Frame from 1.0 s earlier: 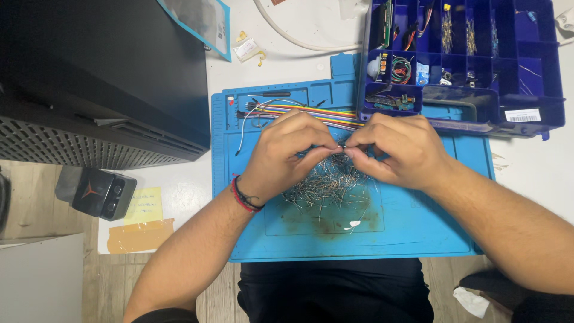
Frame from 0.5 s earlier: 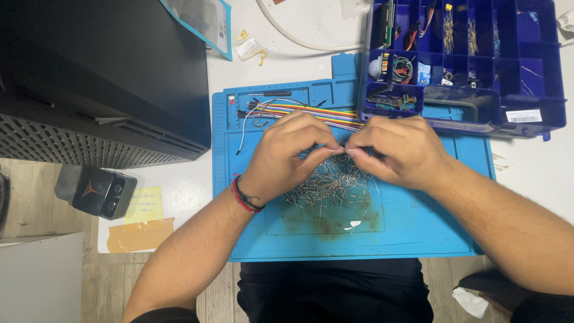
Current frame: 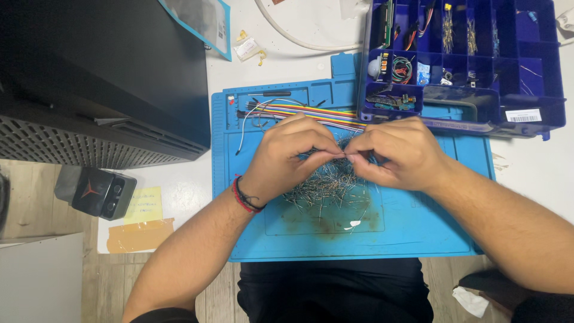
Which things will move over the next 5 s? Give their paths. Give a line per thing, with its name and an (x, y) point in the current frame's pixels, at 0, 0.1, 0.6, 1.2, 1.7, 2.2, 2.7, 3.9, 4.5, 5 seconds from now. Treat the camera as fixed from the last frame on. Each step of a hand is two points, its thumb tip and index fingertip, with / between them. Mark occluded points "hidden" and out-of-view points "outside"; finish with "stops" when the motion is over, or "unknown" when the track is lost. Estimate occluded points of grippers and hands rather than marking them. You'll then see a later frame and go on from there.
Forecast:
right hand: (347, 151)/(347, 153) (347, 152)/(348, 155) (349, 147)/(349, 150) (347, 147)/(355, 151) (349, 143)/(351, 146) (348, 143)/(353, 142) (347, 146)/(352, 148) (348, 146)/(354, 147) (348, 142)/(351, 144) (353, 141)/(351, 145)

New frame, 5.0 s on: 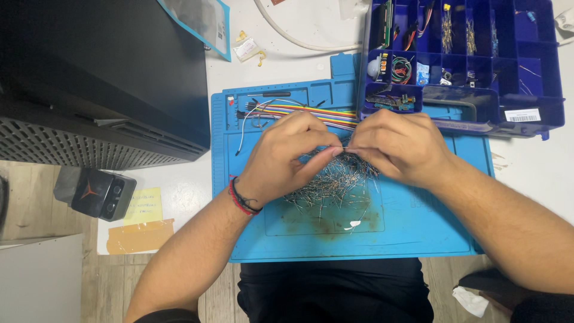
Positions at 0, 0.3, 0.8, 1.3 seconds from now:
small resistor with thin wire leads: (344, 149) (345, 147) (348, 140) (492, 16)
left hand: (338, 147)/(342, 143) (337, 147)/(342, 145) (338, 145)/(340, 133) (327, 132)/(326, 123)
right hand: (353, 141)/(351, 145) (348, 142)/(346, 145) (359, 137)/(356, 140) (503, 23)/(508, 15)

